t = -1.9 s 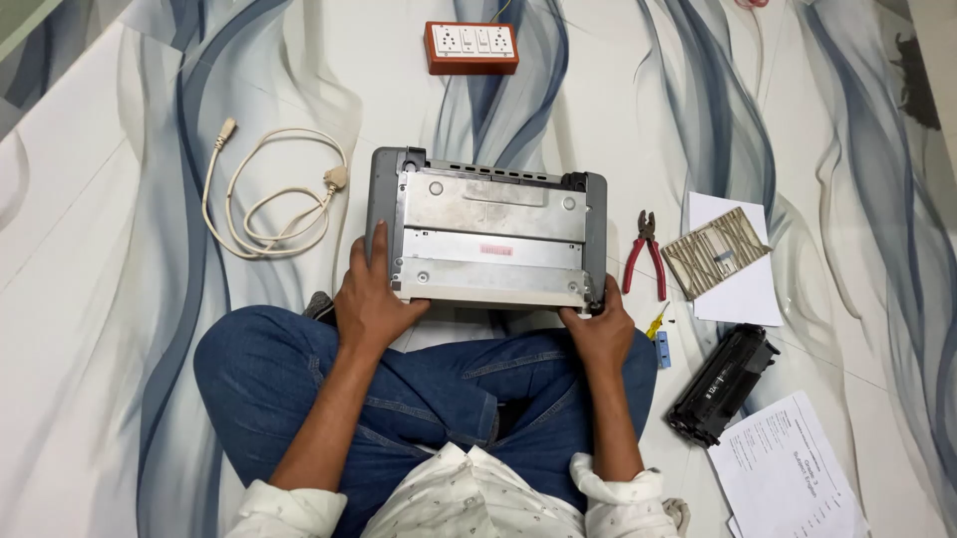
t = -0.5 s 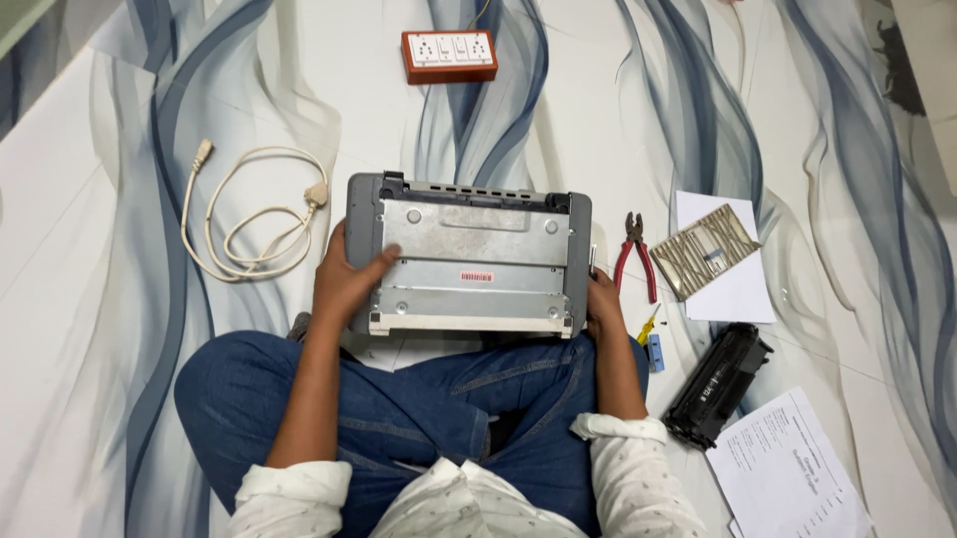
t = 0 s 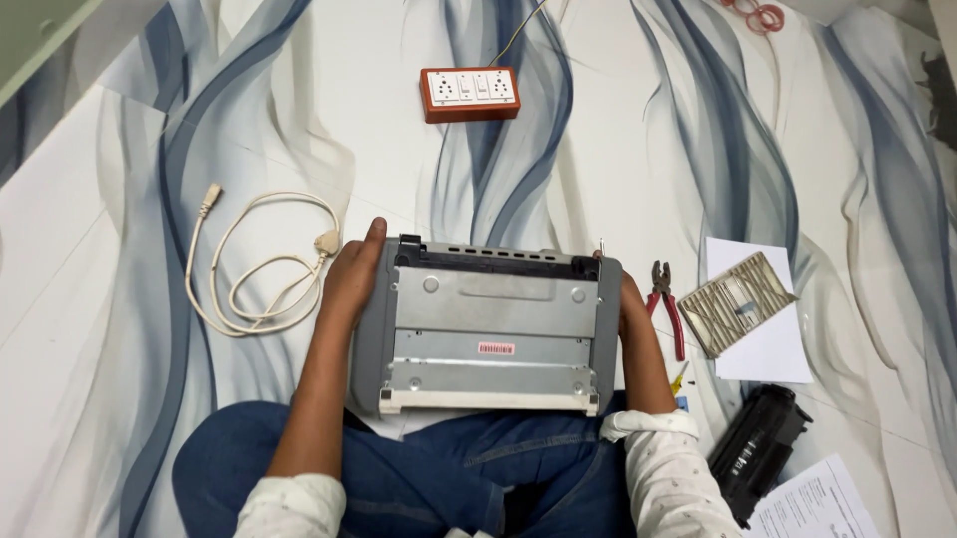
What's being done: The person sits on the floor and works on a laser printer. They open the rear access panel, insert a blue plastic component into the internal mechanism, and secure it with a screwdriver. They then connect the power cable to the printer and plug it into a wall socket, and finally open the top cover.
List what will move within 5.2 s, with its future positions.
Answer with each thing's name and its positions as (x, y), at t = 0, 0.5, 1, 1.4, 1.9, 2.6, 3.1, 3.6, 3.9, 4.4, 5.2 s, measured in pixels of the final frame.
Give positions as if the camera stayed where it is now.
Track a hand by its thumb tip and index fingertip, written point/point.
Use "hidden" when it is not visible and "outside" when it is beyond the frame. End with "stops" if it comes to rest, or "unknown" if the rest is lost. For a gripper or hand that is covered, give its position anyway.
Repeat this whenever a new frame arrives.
grey laser printer: (486, 326) (480, 328) (471, 299) (467, 303) (467, 285) (476, 297) (480, 284) (480, 297) (471, 301) stops
black-handled screwdriver: (601, 251) (617, 255) (619, 279) (601, 287) (591, 340) (591, 366) (475, 374) (508, 412) (558, 394) (570, 404) (693, 444)
left hand: (379, 224)/(378, 273) (383, 238)/(368, 260) (348, 259)/(347, 250) (349, 266)/(344, 252) (332, 295)/(335, 274) (360, 303)/(353, 296) (369, 301)/(361, 294) (362, 313)/(356, 298) (454, 417)/(457, 415) (520, 436)/(524, 389) (713, 438)/(723, 428)
right hand: (596, 251)/(583, 268) (583, 288)/(595, 253) (567, 320)/(599, 268) (560, 325)/(585, 275) (554, 368)/(583, 308) (565, 374)/(595, 331) (496, 391)/(493, 381) (501, 413)/(494, 404) (556, 405)/(541, 387) (556, 397)/(555, 388) (684, 452)/(698, 441)

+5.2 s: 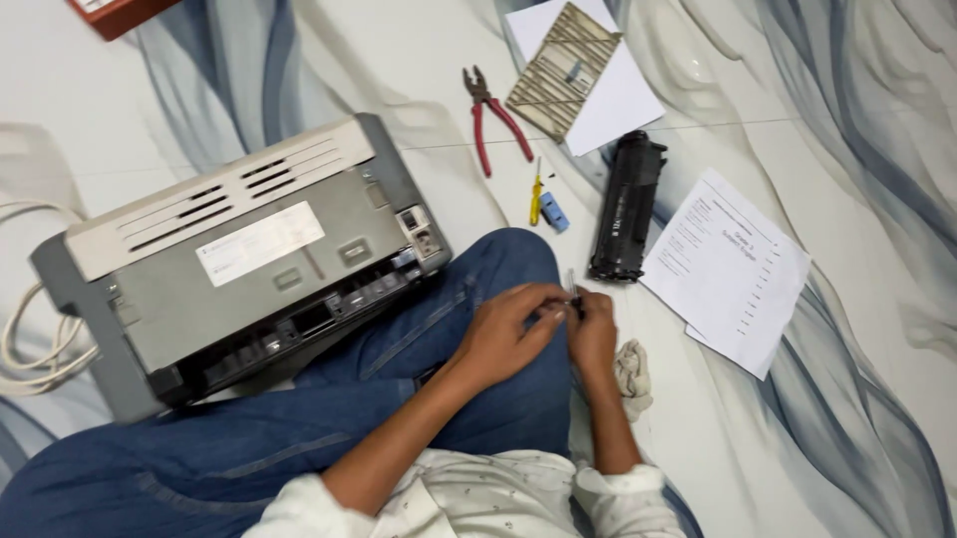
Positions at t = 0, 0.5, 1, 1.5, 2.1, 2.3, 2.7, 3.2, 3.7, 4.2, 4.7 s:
blue plastic component: (553, 212) (553, 212) (546, 228) (568, 266) (348, 361) (324, 353) (424, 363) (578, 328) (592, 328) (595, 341) (524, 326)
black-handled screwdriver: (574, 299) (567, 327) stops
crumpled beige cloth: (632, 377) (632, 377) (632, 377) (632, 377) (632, 377) (632, 377) (632, 377) (632, 377) (590, 361) (631, 340) (633, 389)
left hand: (553, 315)/(562, 298) (558, 281)/(560, 271) (524, 256)/(527, 249) (551, 292)/(548, 253) (367, 387)/(352, 330) (361, 387)/(350, 327) (429, 377)/(431, 330) (579, 339)/(584, 306) (583, 359)/(597, 323) (593, 350)/(602, 317) (527, 330)/(524, 295)
right hand: (571, 309)/(581, 291) (555, 265)/(567, 244) (542, 235)/(554, 228) (587, 273)/(560, 255) (395, 376)/(387, 331) (337, 441)/(322, 361) (566, 321)/(569, 303) (655, 364)/(656, 353) (615, 324)/(610, 318) (649, 314)/(659, 320) (542, 364)/(551, 321)

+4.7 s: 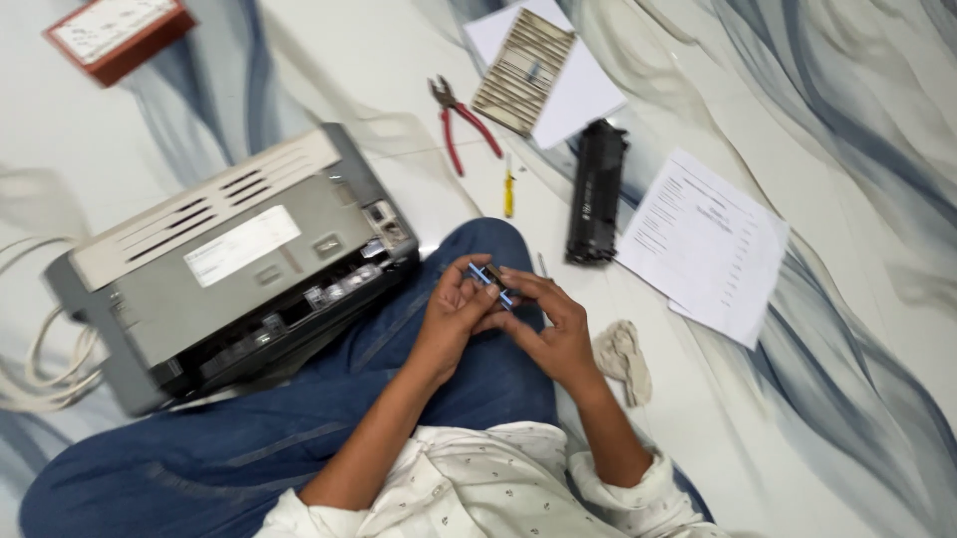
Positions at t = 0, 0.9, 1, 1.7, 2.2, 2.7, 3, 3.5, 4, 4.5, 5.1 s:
blue plastic component: (490, 285) (300, 365) (295, 366) (282, 376) (284, 370) (273, 354) (258, 331) (255, 324) (252, 326) (283, 315) (281, 313)
left hand: (492, 288)/(491, 258) (296, 386)/(285, 343) (296, 388)/(281, 348) (283, 401)/(255, 360) (285, 393)/(259, 355) (280, 372)/(247, 337) (262, 347)/(228, 316) (258, 337)/(232, 315) (261, 339)/(238, 315) (312, 372)/(263, 329) (320, 369)/(265, 320)
right hand: (508, 320)/(515, 279) (326, 380)/(304, 334) (318, 379)/(296, 337) (307, 388)/(285, 349) (306, 382)/(287, 344) (295, 363)/(272, 323) (279, 338)/(259, 302) (275, 330)/(260, 301) (272, 331)/(257, 310) (318, 354)/(294, 312) (333, 378)/(298, 316)

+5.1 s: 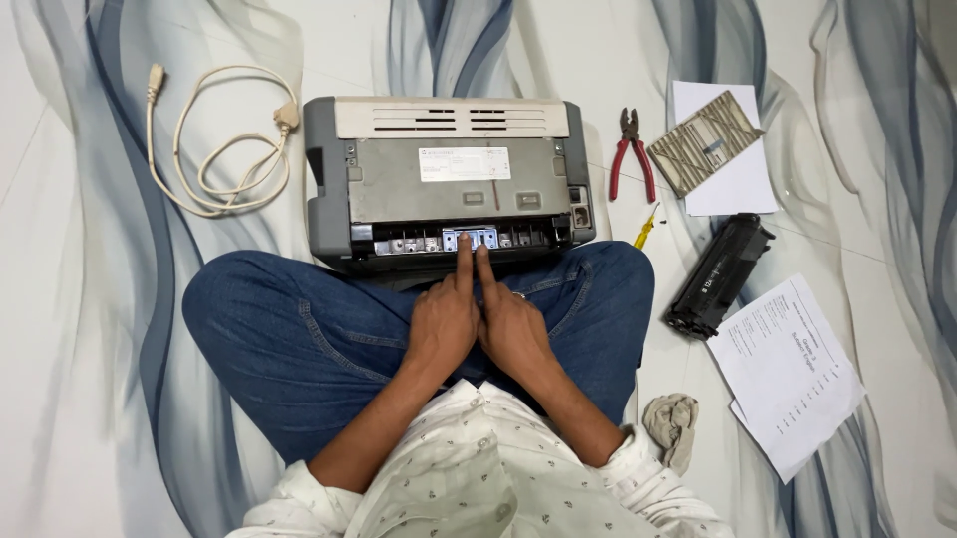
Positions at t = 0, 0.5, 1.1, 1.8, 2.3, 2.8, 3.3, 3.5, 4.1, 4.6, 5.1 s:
blue plastic component: (470, 239) (462, 246) (445, 262) (460, 247) (466, 248) (465, 256) (464, 254) (463, 253) (464, 253) (465, 253) (458, 245)
small black screw: (664, 223) (664, 223) (664, 223) (610, 238) (492, 243) (489, 249) (488, 250) (487, 246) (486, 253) (488, 256) (478, 251)
right hand: (476, 314)/(488, 248) (602, 288)/(617, 265) (670, 230)/(676, 220) (614, 247)/(621, 241) (498, 242)/(501, 230) (488, 245)/(494, 234) (488, 250)/(493, 234) (490, 246)/(490, 232) (485, 246)/(493, 238) (486, 248)/(500, 242) (604, 285)/(611, 282)

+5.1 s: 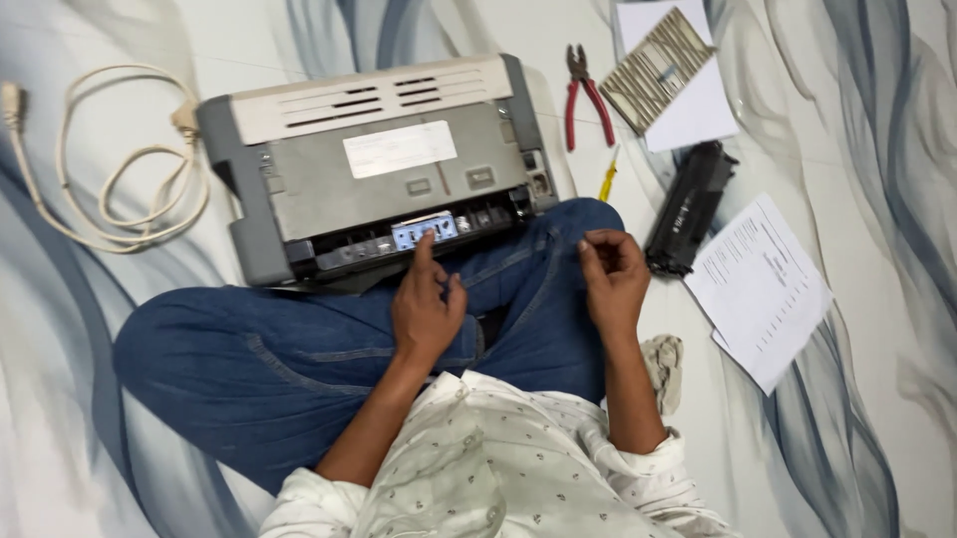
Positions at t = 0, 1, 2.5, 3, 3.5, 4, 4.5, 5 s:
black-handled screwdriver: hidden (695, 262) (506, 252) (489, 232) (480, 228) (485, 228) (488, 219) (481, 211)
right hand: (584, 245)/(591, 239) (685, 263)/(700, 257) (503, 265)/(527, 251) (490, 239)/(498, 215) (494, 241)/(488, 212) (491, 233)/(501, 204) (490, 222)/(498, 179) (483, 213)/(487, 172)

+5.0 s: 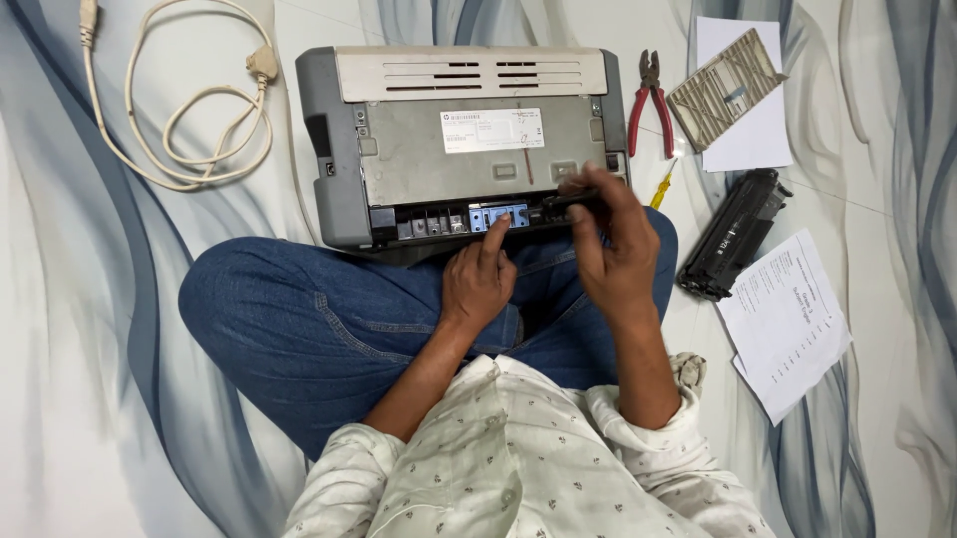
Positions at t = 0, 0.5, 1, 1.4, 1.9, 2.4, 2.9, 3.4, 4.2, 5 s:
black-handled screwdriver: (570, 197) (559, 195) (551, 206) (532, 209) (539, 200) (509, 222) (554, 211) (618, 266) (706, 260) (680, 188)
left hand: (500, 253)/(500, 214) (500, 253)/(503, 213) (500, 255)/(500, 212) (502, 252)/(500, 211) (504, 251)/(499, 213) (505, 254)/(500, 215) (506, 265)/(498, 212) (523, 281)/(521, 238) (688, 288)/(685, 229) (677, 278)/(684, 240)
right hand: (570, 200)/(587, 159) (562, 207)/(585, 157) (580, 224)/(562, 198) (573, 201)/(575, 201) (557, 221)/(562, 191) (539, 214)/(540, 208) (574, 229)/(574, 206) (617, 255)/(603, 254) (688, 248)/(683, 249) (670, 189)/(673, 189)

